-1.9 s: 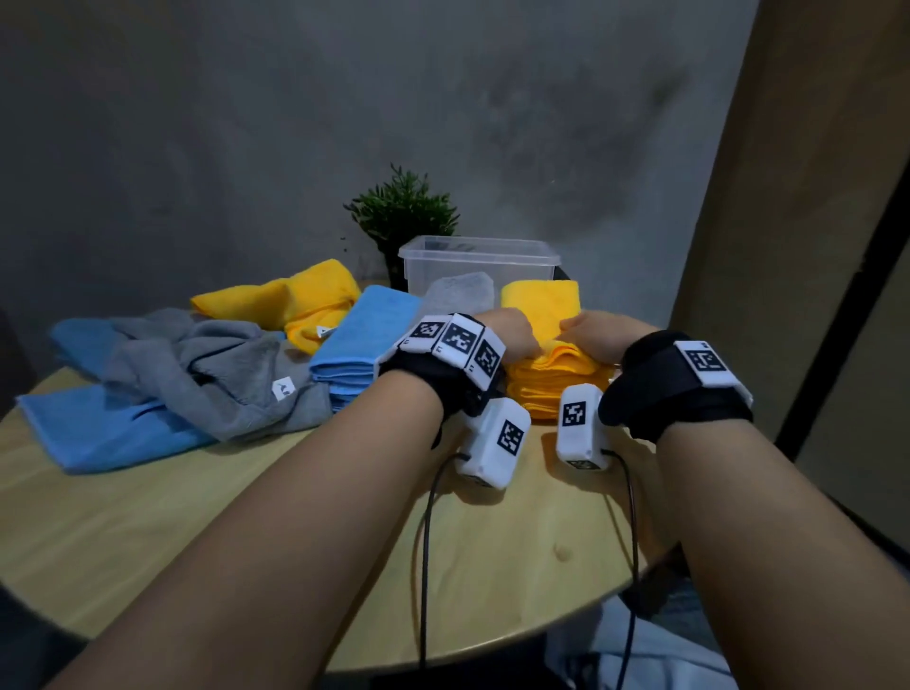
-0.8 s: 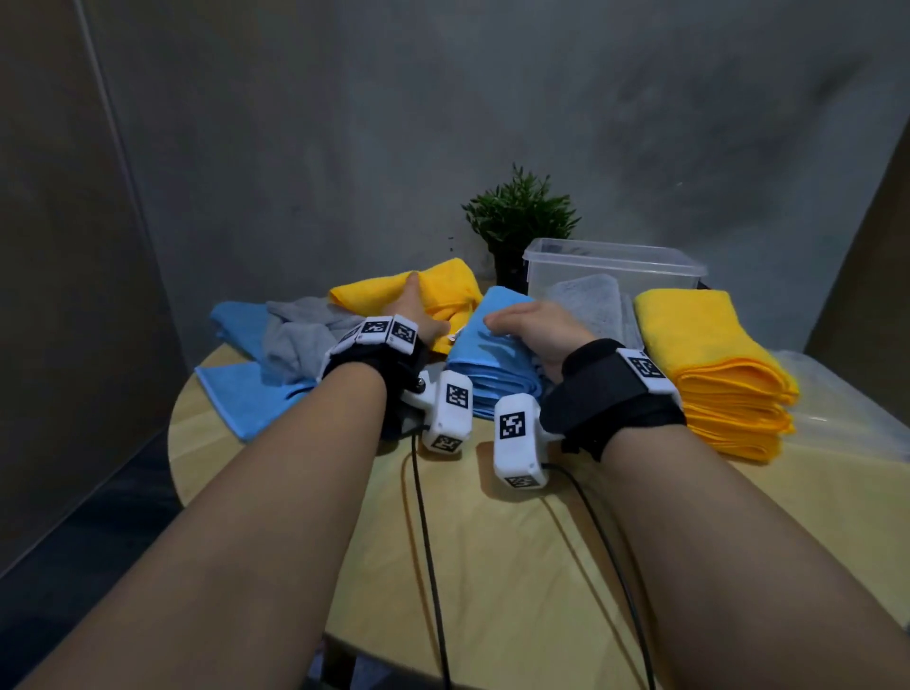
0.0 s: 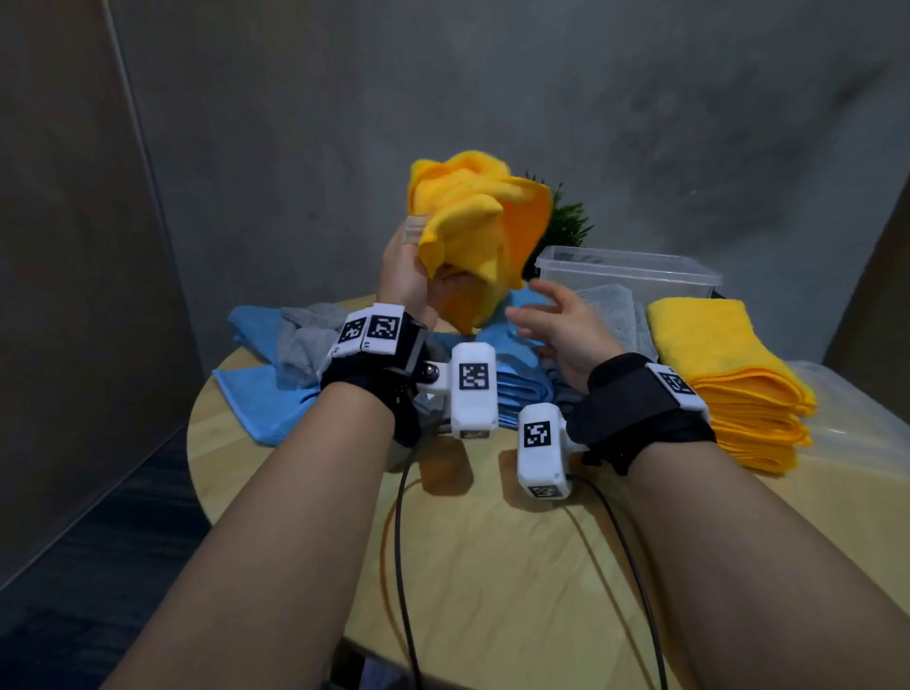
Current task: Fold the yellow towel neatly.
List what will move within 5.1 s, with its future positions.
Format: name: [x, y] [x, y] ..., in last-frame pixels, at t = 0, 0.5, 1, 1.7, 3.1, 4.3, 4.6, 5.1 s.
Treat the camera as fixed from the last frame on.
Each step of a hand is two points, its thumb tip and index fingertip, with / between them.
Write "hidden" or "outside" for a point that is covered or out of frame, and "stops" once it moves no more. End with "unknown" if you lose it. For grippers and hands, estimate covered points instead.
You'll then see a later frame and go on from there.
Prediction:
yellow towel: [476, 235] [562, 289] [531, 294] [545, 335] [529, 296] [516, 308] [504, 343] [551, 336]
left hand: [444, 214]/[449, 211] [486, 302]/[479, 282] [376, 233]/[406, 242] [417, 245]/[470, 280] [372, 225]/[358, 210] [335, 229]/[324, 223] [453, 220]/[430, 217] [494, 302]/[492, 295]
right hand: [502, 311]/[520, 284] [661, 233]/[647, 239] [692, 250]/[640, 262] [724, 242]/[634, 240] [626, 278]/[633, 253] [706, 258]/[719, 242] [588, 255]/[606, 197] [610, 258]/[599, 248]

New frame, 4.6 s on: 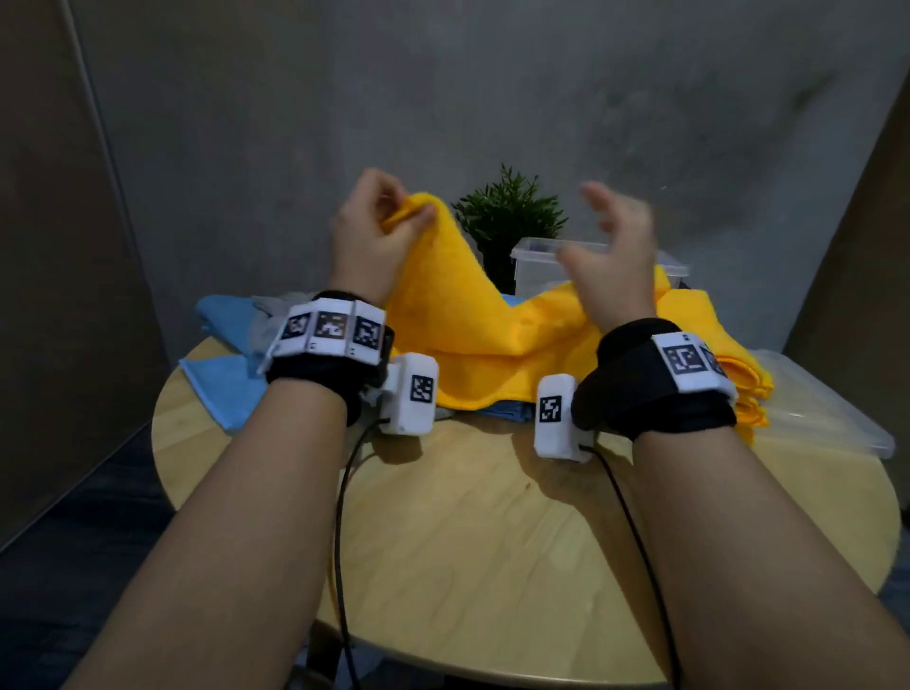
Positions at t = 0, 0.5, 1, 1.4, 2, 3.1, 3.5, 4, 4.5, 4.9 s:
yellow towel: [476, 324] [524, 317] [516, 303] [526, 319] [504, 315] [488, 312] [450, 295] [462, 255] [489, 204] [497, 339]
left hand: [428, 207]/[405, 202] [470, 290]/[467, 282] [459, 259]/[462, 237] [485, 299]/[448, 315] [412, 255]/[404, 243] [488, 220]/[493, 193] [260, 141]/[259, 142] [226, 143]/[236, 141] [238, 153]/[305, 158] [417, 283]/[396, 304]
right hand: [561, 243]/[579, 187] [582, 247]/[572, 236] [552, 258]/[562, 171] [552, 249]/[574, 229] [570, 238]/[584, 233] [483, 211]/[510, 163] [562, 266]/[539, 246] [671, 207]/[655, 185] [649, 198]/[625, 177] [590, 229]/[599, 264]

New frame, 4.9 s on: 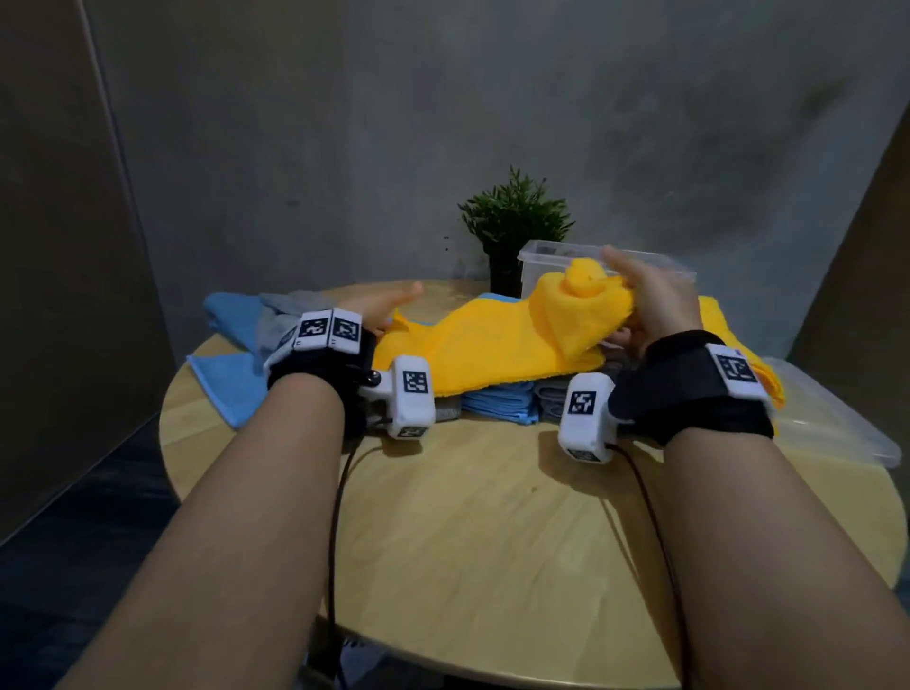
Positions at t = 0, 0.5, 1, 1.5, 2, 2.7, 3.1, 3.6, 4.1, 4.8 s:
yellow towel: [505, 341] [498, 325] [493, 332] [476, 320] [501, 319] [497, 303] [485, 294] [504, 304] [497, 304] [485, 297]
left hand: [425, 284]/[404, 304] [383, 272]/[384, 284] [389, 236]/[366, 249] [464, 235]/[474, 272] [528, 270]/[523, 260] [489, 217]/[469, 254] [434, 207]/[428, 232] [518, 214]/[513, 237] [493, 216]/[499, 169] [491, 193]/[489, 210]
right hand: [601, 233]/[608, 268] [618, 283]/[623, 203] [618, 291]/[605, 277] [496, 265]/[488, 229] [499, 214]/[510, 240] [515, 201]/[508, 192] [535, 201]/[519, 203] [534, 213]/[523, 204] [559, 220]/[564, 212] [507, 216]/[507, 200]

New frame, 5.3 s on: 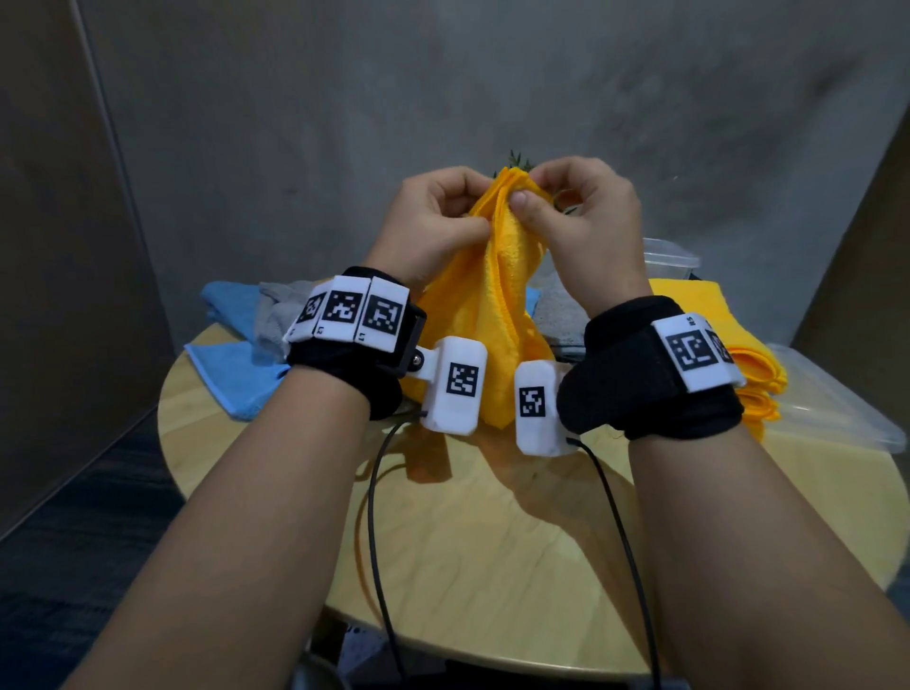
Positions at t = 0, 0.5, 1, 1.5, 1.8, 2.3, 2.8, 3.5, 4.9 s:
yellow towel: [491, 287] [475, 271] [494, 225] [491, 213] [503, 263] [486, 278] [503, 227] [493, 276] [463, 199]
left hand: [501, 229]/[509, 207] [459, 156]/[467, 146] [389, 134]/[400, 118] [346, 102]/[354, 89] [389, 168]/[395, 134] [430, 209]/[429, 174] [435, 232]/[431, 171] [449, 272]/[433, 195] [468, 217]/[417, 161]
right hand: [509, 186]/[519, 180] [500, 280]/[507, 271] [623, 175]/[610, 150] [613, 142]/[622, 101] [611, 188]/[642, 165] [563, 264]/[559, 229] [575, 230]/[586, 173] [554, 249]/[551, 186] [499, 256]/[522, 206]

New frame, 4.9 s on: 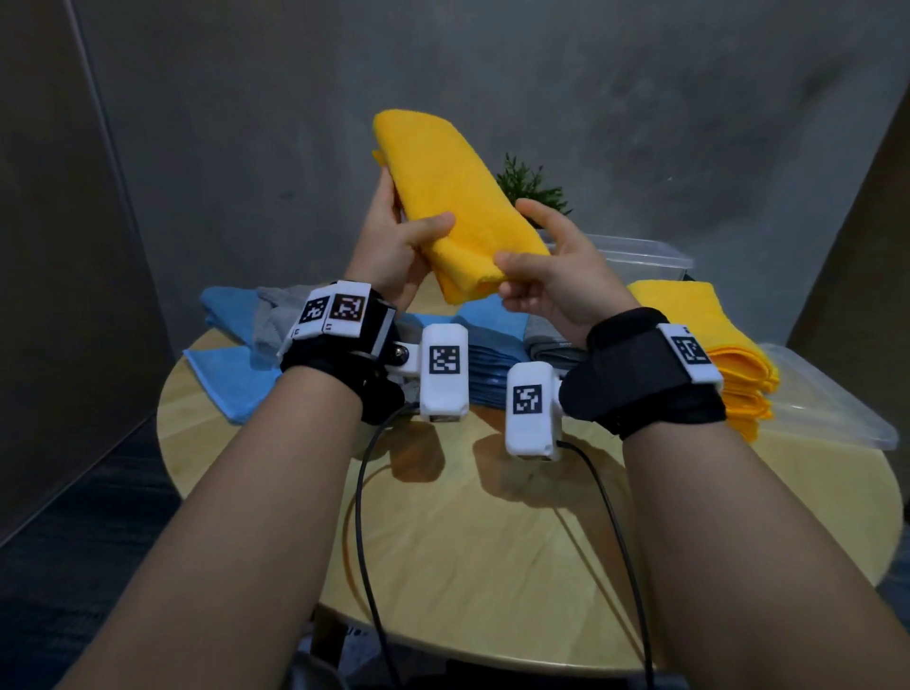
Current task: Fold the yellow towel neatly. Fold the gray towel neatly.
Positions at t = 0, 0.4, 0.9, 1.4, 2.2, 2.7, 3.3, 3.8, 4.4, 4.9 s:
yellow towel: [458, 203] [481, 204] [527, 235] [618, 138] [786, 288] [752, 298] [713, 318] stops
gray towel: [277, 319] [277, 319] [277, 319] [277, 319] [277, 319] [277, 319] [382, 344] [423, 278] [466, 291] [501, 307]
left hand: [463, 221]/[412, 167] [492, 245]/[393, 167] [498, 292]/[493, 241] [549, 242]/[536, 214] [690, 321]/[700, 289] [682, 330]/[651, 318] [363, 316]/[345, 292] [425, 218]/[439, 211] [387, 246]/[403, 244] [491, 343]/[464, 299]
right hand: [494, 260]/[517, 210] [505, 246]/[542, 192] [593, 194]/[638, 105] [567, 171]/[607, 147] [697, 315]/[716, 265] [691, 327]/[699, 308] [469, 260]/[464, 259] [438, 265]/[429, 258] [559, 251]/[537, 249] [571, 234]/[595, 208]

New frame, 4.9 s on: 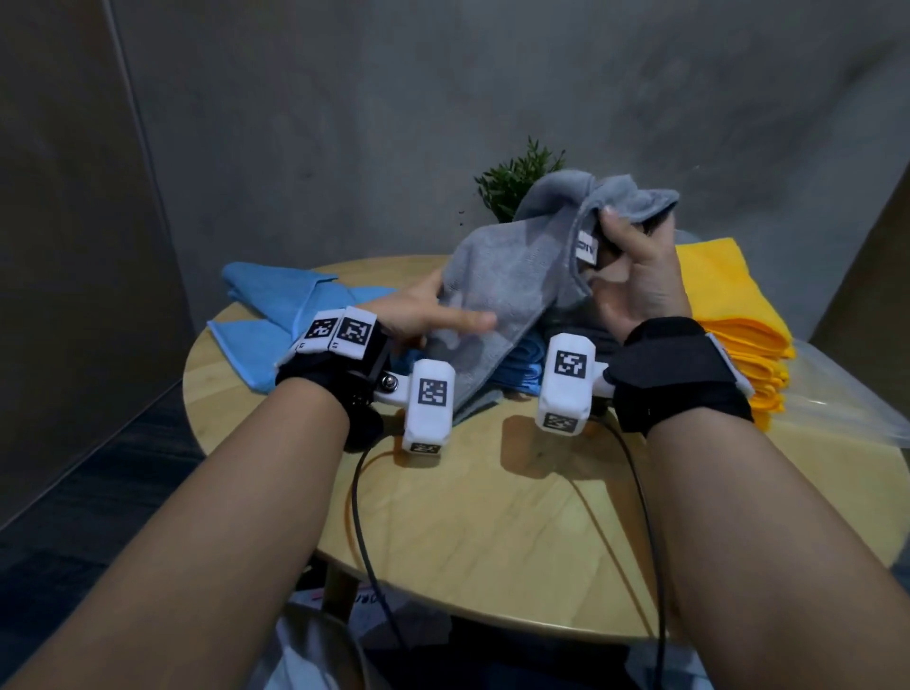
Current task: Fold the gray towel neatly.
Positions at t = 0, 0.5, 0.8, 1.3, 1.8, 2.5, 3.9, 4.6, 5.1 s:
gray towel: [519, 270] [477, 273] [453, 267] [495, 238] [516, 278] [535, 281] [471, 244] [468, 195] [494, 315]
left hand: [505, 322]/[480, 281] [391, 223]/[426, 241] [351, 211]/[411, 215] [398, 257]/[394, 212] [355, 250]/[345, 240] [402, 286]/[394, 295] [273, 191]/[258, 176] [288, 147]/[304, 155] [390, 251]/[339, 272]
right hand: [591, 217]/[617, 192] [561, 241]/[592, 212] [545, 299]/[587, 233] [688, 186]/[636, 185] [628, 188]/[628, 208] [643, 223]/[672, 184] [701, 184]/[705, 159] [696, 156]/[696, 183] [610, 245]/[620, 253]

